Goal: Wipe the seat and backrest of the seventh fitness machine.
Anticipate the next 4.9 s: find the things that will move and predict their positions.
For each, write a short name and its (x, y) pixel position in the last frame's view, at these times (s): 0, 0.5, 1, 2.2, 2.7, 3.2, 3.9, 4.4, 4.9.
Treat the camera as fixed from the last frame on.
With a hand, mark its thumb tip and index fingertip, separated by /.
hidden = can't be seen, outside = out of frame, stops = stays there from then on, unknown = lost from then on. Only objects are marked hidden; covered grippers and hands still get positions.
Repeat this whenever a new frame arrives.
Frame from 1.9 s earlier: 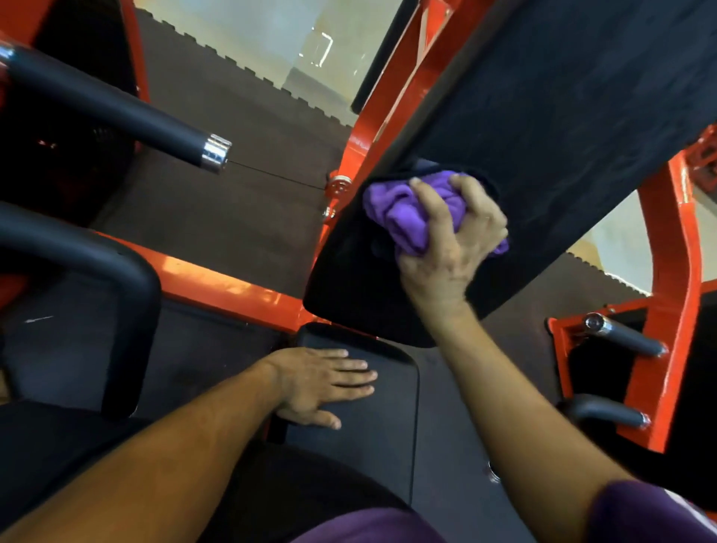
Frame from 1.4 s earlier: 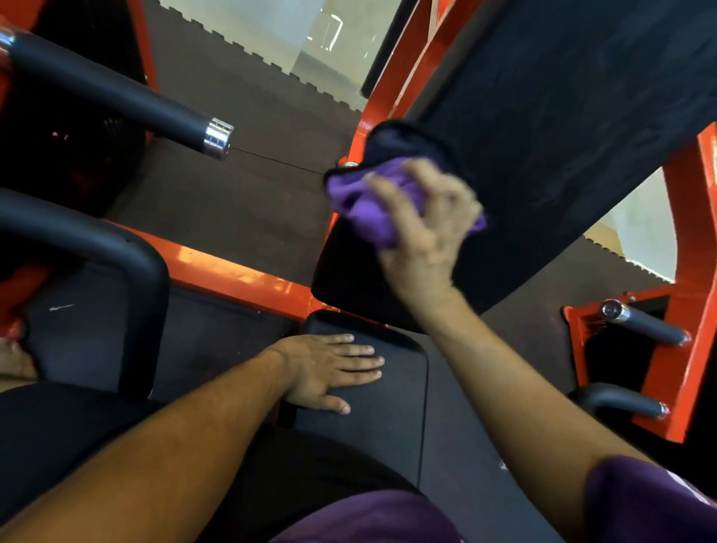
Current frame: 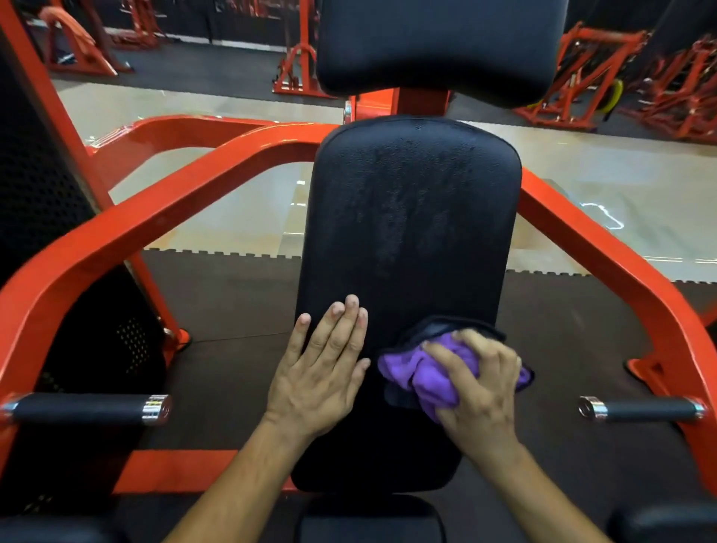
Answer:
purple and black cleaning cloth: (443, 367) (464, 182) (447, 186) (306, 319) (313, 342) (387, 398) (365, 477) (260, 482) (173, 457)
left hand: (360, 352)/(355, 305) (378, 292)/(370, 238) (366, 395)/(374, 352) (335, 449)/(358, 416) (306, 470)/(344, 432) (307, 490)/(332, 443) (317, 492)/(326, 476) (212, 470)/(223, 450) (156, 480)/(177, 453)
right hand: (432, 363)/(429, 339) (460, 189)/(465, 138) (430, 191)/(439, 143) (289, 337)/(278, 305) (304, 354)/(294, 324) (394, 396)/(362, 397) (390, 503)/(356, 463) (247, 482)/(230, 458) (172, 446)/(166, 423)

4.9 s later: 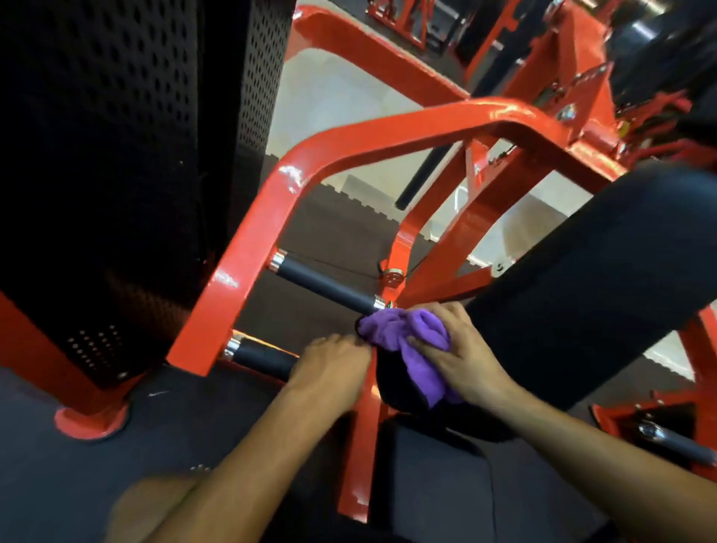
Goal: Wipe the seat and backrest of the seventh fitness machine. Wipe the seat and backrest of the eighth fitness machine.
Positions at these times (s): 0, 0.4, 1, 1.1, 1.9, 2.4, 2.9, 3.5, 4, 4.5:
purple and black cleaning cloth: (409, 352) (578, 328) outside outside hidden hidden hidden hidden hidden hidden
left hand: (353, 360)/(361, 346) (418, 341)/(404, 311) (498, 406)/(479, 357) (490, 438)/(480, 389) unknown
right hand: (408, 343)/(405, 324) (559, 306)/(562, 275) outside outside unknown

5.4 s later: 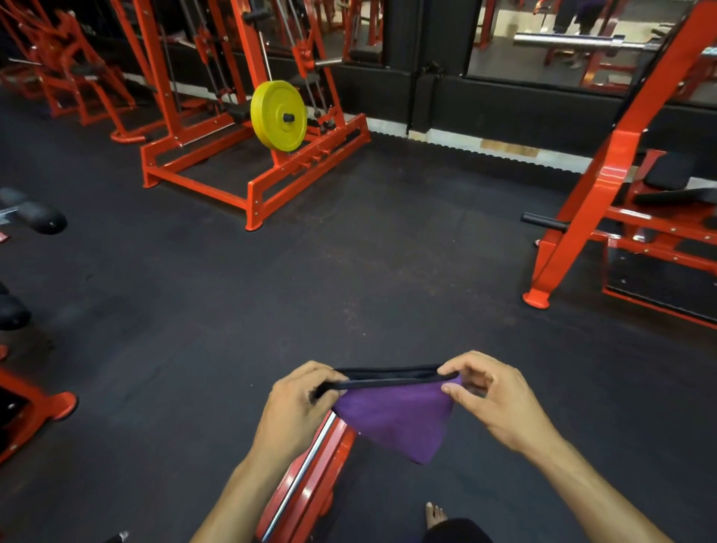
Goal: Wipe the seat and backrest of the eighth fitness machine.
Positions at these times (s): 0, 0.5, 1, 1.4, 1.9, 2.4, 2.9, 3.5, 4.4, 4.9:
purple and black cleaning cloth: (394, 405) (408, 344) (431, 414) (422, 449) (453, 329) (444, 331) (490, 345) (525, 290) (486, 196) (454, 153)
left hand: (332, 394)/(347, 385) (348, 277)/(365, 257) (396, 388)/(401, 385) (386, 453)/(395, 420) (387, 292)/(402, 267) (388, 291)/(409, 276) (448, 297)/(462, 297) (488, 260)/(490, 259) (427, 186)/(424, 181) (399, 148)/(394, 146)
right hand: (444, 391)/(438, 377) (460, 285)/(455, 296) (466, 351)/(445, 365) (467, 444)/(452, 421) (506, 287)/(515, 268) (504, 301)/(477, 308) (537, 327)/(517, 328) (570, 270)/(553, 280) (491, 191)/(497, 193) (460, 150)/(465, 149)

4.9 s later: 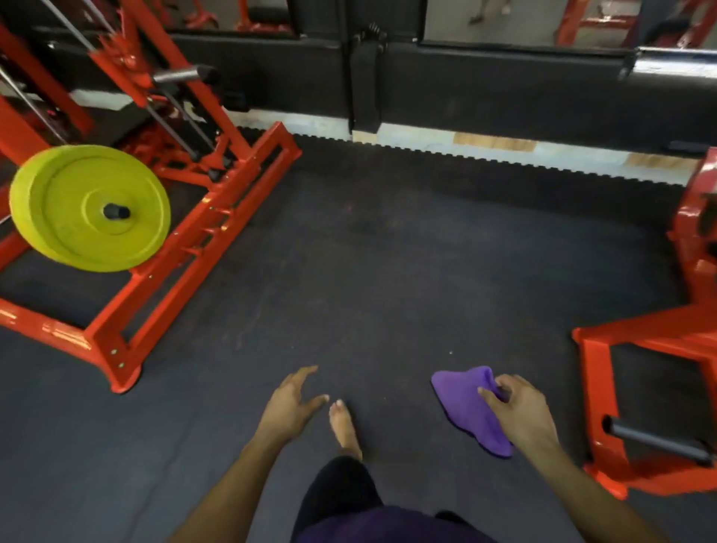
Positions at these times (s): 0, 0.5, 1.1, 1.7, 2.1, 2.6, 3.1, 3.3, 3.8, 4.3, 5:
purple and black cleaning cloth: (473, 405) (464, 227) (541, 147) (607, 137) (625, 131) (707, 107) outside outside outside outside outside
left hand: (327, 395)/(315, 366) (348, 224)/(347, 208) (464, 117)/(471, 105) (569, 109)/(587, 103) (612, 104)/(632, 100) (654, 82)/(669, 79) (691, 93)/(701, 95) outside outside outside outside
right hand: (484, 392)/(503, 407) (479, 222)/(487, 228) (550, 145)/(554, 148) (616, 138)/(617, 139) (648, 131)/(644, 130) outside outside outside outside outside outside

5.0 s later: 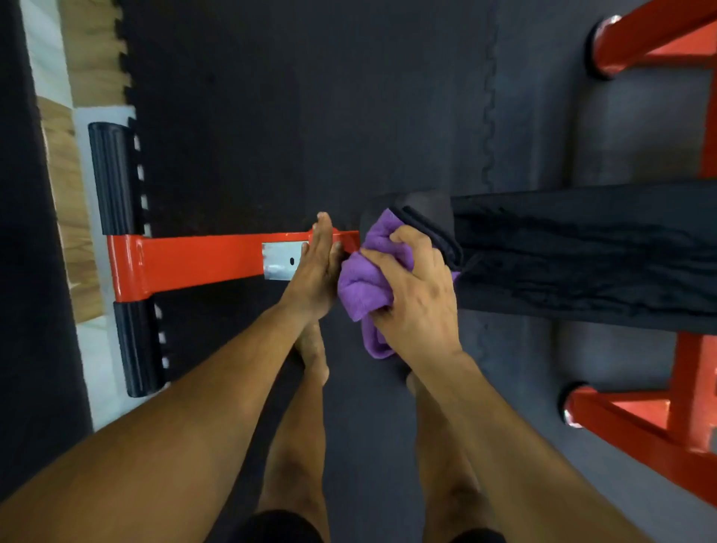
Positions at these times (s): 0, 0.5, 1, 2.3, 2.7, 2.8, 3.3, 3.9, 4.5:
purple and black cleaning cloth: (387, 274) (450, 325) (449, 303) (459, 368) (378, 320) (363, 310) (388, 334) (477, 183) hidden
left hand: (353, 250)/(327, 220) (437, 191)/(421, 156) (414, 191)/(406, 158) (448, 259)/(468, 234) (443, 266)/(450, 242) (441, 268)/(448, 244) (439, 266)/(448, 253) (422, 318)/(437, 287) (418, 307)/(439, 281)
right hand: (375, 293)/(372, 248) (461, 333)/(465, 317) (444, 321)/(447, 283) (468, 341)/(469, 336) unknown

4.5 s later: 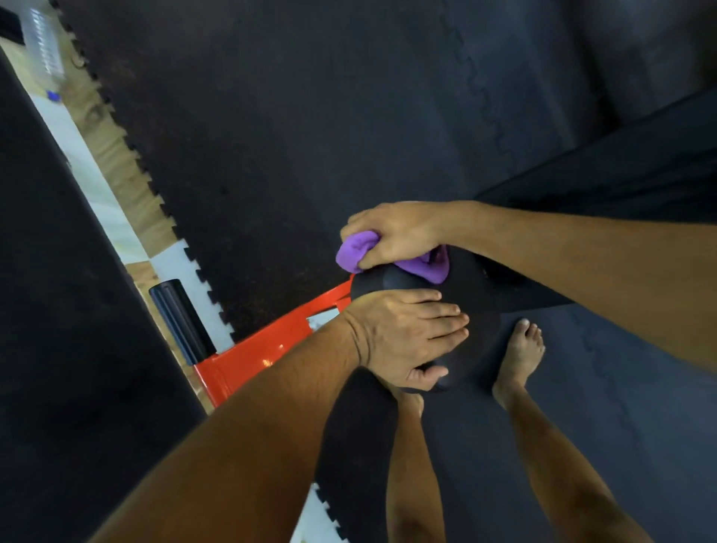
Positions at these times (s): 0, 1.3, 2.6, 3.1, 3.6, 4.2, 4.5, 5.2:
purple and black cleaning cloth: hidden (472, 207) (483, 204) (547, 256) (601, 290) (560, 172) (601, 306) (609, 297)

